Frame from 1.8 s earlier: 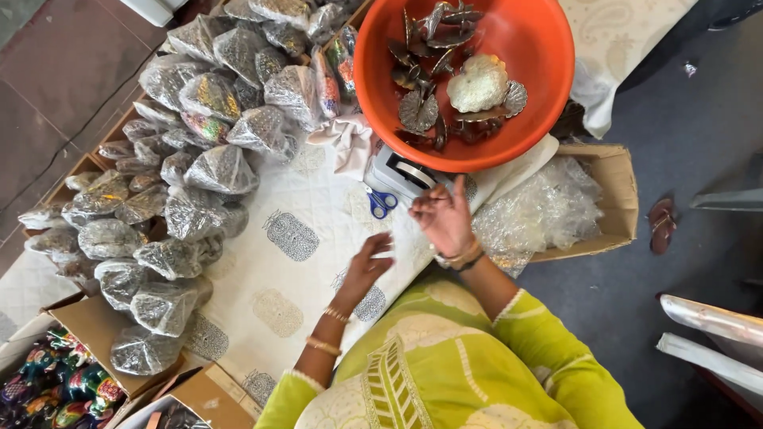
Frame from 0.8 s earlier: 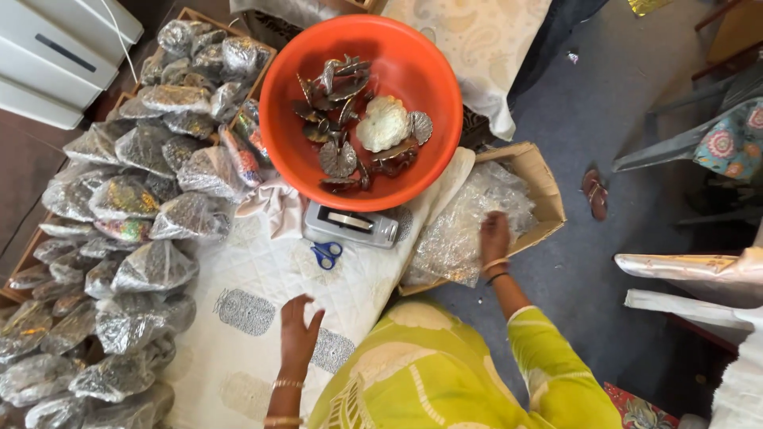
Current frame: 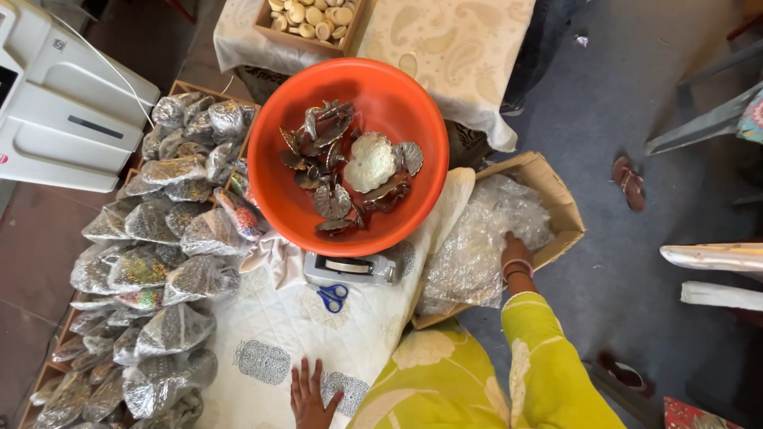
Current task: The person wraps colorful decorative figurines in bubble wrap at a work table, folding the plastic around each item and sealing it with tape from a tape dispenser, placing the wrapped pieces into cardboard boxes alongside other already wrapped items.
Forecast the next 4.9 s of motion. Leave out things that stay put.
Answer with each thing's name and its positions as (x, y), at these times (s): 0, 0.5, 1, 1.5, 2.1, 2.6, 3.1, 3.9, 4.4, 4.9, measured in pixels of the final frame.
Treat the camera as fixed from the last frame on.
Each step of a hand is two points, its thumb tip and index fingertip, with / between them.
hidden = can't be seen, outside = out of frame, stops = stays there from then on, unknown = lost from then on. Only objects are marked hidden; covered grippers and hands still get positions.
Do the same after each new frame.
clear bubble wrap sheet: hidden hidden hidden hidden (481, 253) (462, 253) (435, 265) (405, 286) (350, 324) (329, 321)
crumpled bunch of bubble wrap: (486, 238) (483, 241) (479, 238) (479, 232) (502, 229) (492, 225) (493, 229) (485, 232) stops
left hand: (345, 390)/(318, 359) (338, 391)/(311, 359) (336, 387)/(309, 354) (334, 377)/(313, 346) (476, 290)/(471, 257) (440, 300)/(432, 272) (406, 317)/(402, 285) (365, 327)/(374, 316) (320, 327)/(312, 314) (309, 352)/(286, 329)
right hand: (505, 253)/(509, 236) (540, 209)/(546, 201) (509, 243)/(515, 229) (544, 194)/(540, 196) (484, 258)/(480, 259) (495, 248)/(505, 230) (541, 220)/(545, 214) (428, 262)/(427, 253) (373, 328)/(360, 296) (327, 286)/(322, 286)

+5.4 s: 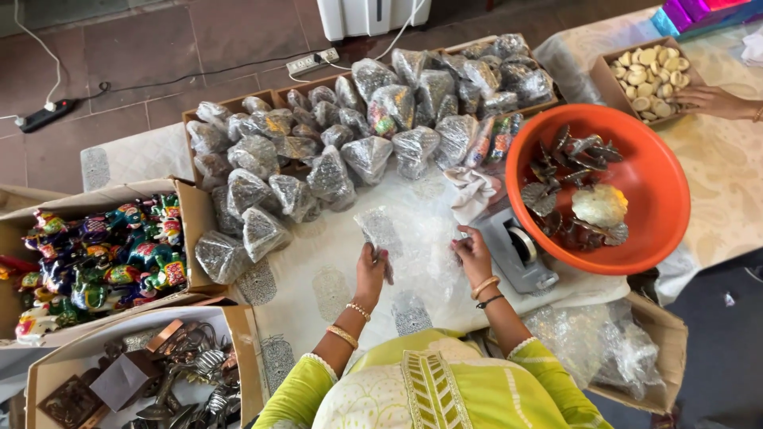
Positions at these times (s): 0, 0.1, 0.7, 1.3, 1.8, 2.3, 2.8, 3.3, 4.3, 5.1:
clear bubble wrap sheet: (414, 250) (411, 251) (417, 247) (418, 252) (416, 255) (408, 235) (420, 244) (408, 253) (409, 239) (403, 238)
left hand: (387, 253)/(383, 254) (382, 258)/(371, 251) (398, 280)/(384, 237) (400, 248)/(393, 213) (400, 226)/(392, 230) (367, 232)/(357, 228) (400, 274)/(394, 239) (386, 267)/(374, 227) (401, 279)/(399, 241) (358, 306)/(362, 285)
right hand: (449, 241)/(454, 227) (454, 234)/(463, 225) (472, 235)/(469, 225) (440, 246)/(442, 223) (430, 226)/(431, 212) (445, 210)/(445, 192) (469, 224)/(471, 201) (444, 240)/(447, 227) (452, 204)/(453, 203) (451, 279)/(442, 272)

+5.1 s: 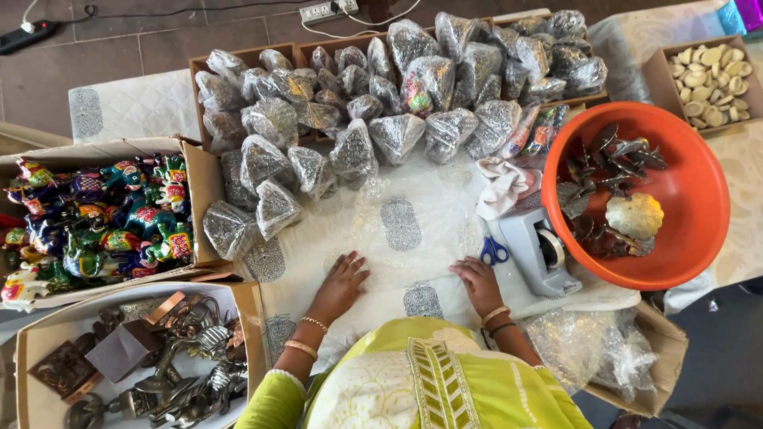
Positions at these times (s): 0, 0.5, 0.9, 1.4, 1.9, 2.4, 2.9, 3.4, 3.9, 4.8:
clear bubble wrap sheet: (414, 226) (403, 245) (414, 249) (402, 284) (385, 271) (404, 254) (395, 252) (396, 243) (396, 243) (412, 244)
left hand: (362, 294)/(368, 273) (362, 190)/(360, 187) (435, 251)/(429, 237) (387, 241)/(381, 224) (362, 240)/(350, 236) (368, 239)/(354, 219) (363, 257)/(354, 241) (367, 208)/(356, 196) (353, 203)/(350, 205) (407, 249)/(403, 244)
right hand: (460, 275)/(451, 266) (456, 263)/(452, 263) (448, 260)/(444, 260) (451, 266)/(458, 254) (438, 243)/(420, 227) (452, 230)/(449, 207) (423, 256)/(427, 223) (419, 269)/(413, 226) (420, 273)/(415, 224) (420, 255)/(419, 226)

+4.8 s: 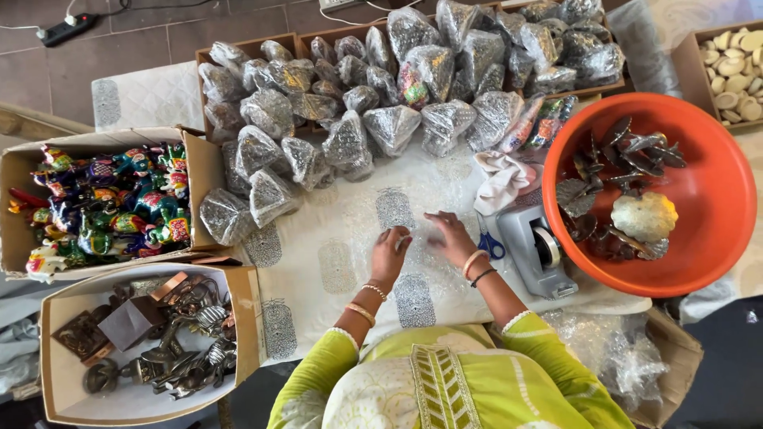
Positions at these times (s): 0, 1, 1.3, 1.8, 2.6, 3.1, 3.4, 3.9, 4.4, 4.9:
crumpled bunch of bubble wrap: (606, 354) (606, 354) (606, 354) (606, 354) (606, 354) (613, 338) (617, 337) (612, 349) stops
left hand: (410, 238)/(406, 233) (421, 250)/(425, 243) (418, 263)/(412, 234) (420, 264)/(417, 233) (420, 265)/(417, 231) (421, 264)/(419, 232) (420, 262)/(417, 229) (418, 267)/(414, 234) (421, 271)/(415, 243) (374, 302)/(378, 273)
right hand: (425, 244)/(425, 214) (435, 253)/(438, 234) (446, 243)/(449, 243) (503, 294)/(506, 287) (517, 295)/(517, 299) (529, 331)/(526, 328) (531, 331)/(527, 327) (540, 360)/(536, 348) (515, 309)/(525, 316) (419, 250)/(422, 218)

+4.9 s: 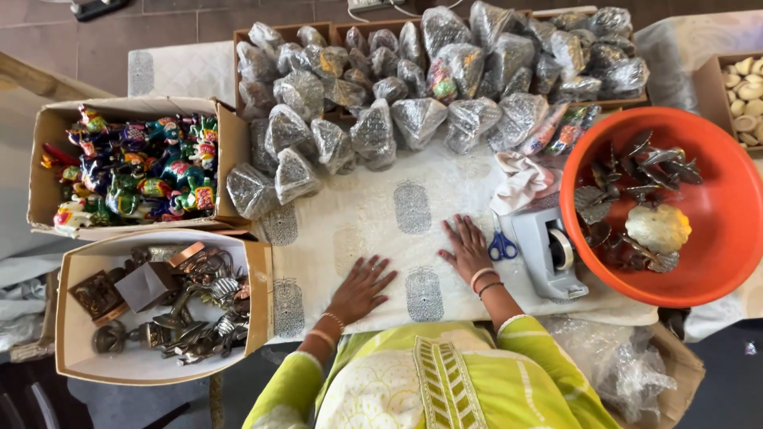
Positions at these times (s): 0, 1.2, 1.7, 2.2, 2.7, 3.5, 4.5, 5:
scalloped metal ornament: (593, 204) (593, 204) (593, 204) (593, 204) (593, 211) (652, 210) (416, 235) (406, 234)
white wiping cloth: (521, 182) (521, 182) (521, 182) (521, 182) (521, 182) (521, 182) (525, 187) (425, 214)
left hand: (390, 297)/(396, 269) (421, 261)/(424, 226) (416, 261)/(419, 225) (411, 265)/(418, 234) (410, 257)/(416, 235) (407, 254)/(412, 239) (406, 218)/(425, 221) (393, 222)/(415, 221)
right hand: (438, 251)/(444, 220) (457, 276)/(470, 244) (538, 280)/(545, 266) (630, 216)/(629, 211) (608, 213)/(601, 206) (662, 219)/(669, 202) (505, 188)/(507, 182) (410, 250)/(405, 235)

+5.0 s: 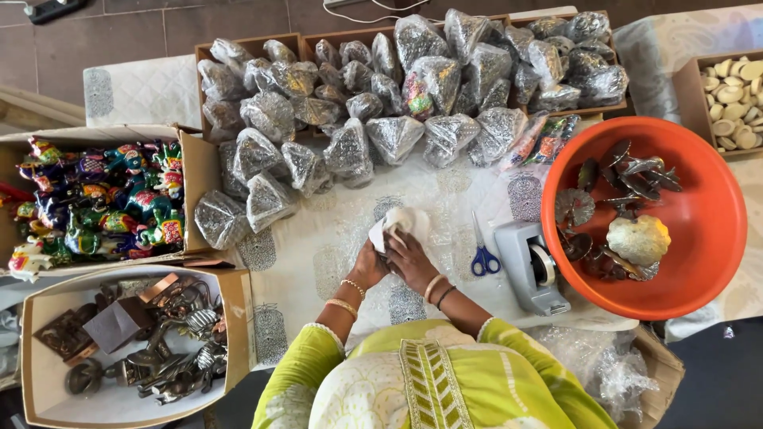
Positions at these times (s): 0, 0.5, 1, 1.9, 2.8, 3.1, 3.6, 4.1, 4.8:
scalloped metal ornament: (386, 244) (394, 247) (397, 241) (414, 241) (396, 236) (396, 241) (396, 242) (402, 240) (403, 238)
white wiping cloth: (403, 226) (395, 242) (414, 245) (521, 191) stops
left hand: (373, 232)/(395, 230) (381, 225)/(397, 230) (385, 226)/(405, 228) (366, 227)/(387, 226) (387, 282)/(371, 246) (361, 280)/(348, 255) (360, 219)/(355, 209) (402, 261)/(407, 250) (402, 265)/(411, 254)
right hand: (390, 263)/(384, 249) (396, 242)/(393, 234) (408, 268)/(404, 256) (430, 239)/(431, 241) (406, 254)/(396, 243) (403, 261)/(398, 250) (400, 263)/(400, 247) (405, 262)/(408, 246) (412, 243)/(421, 229)

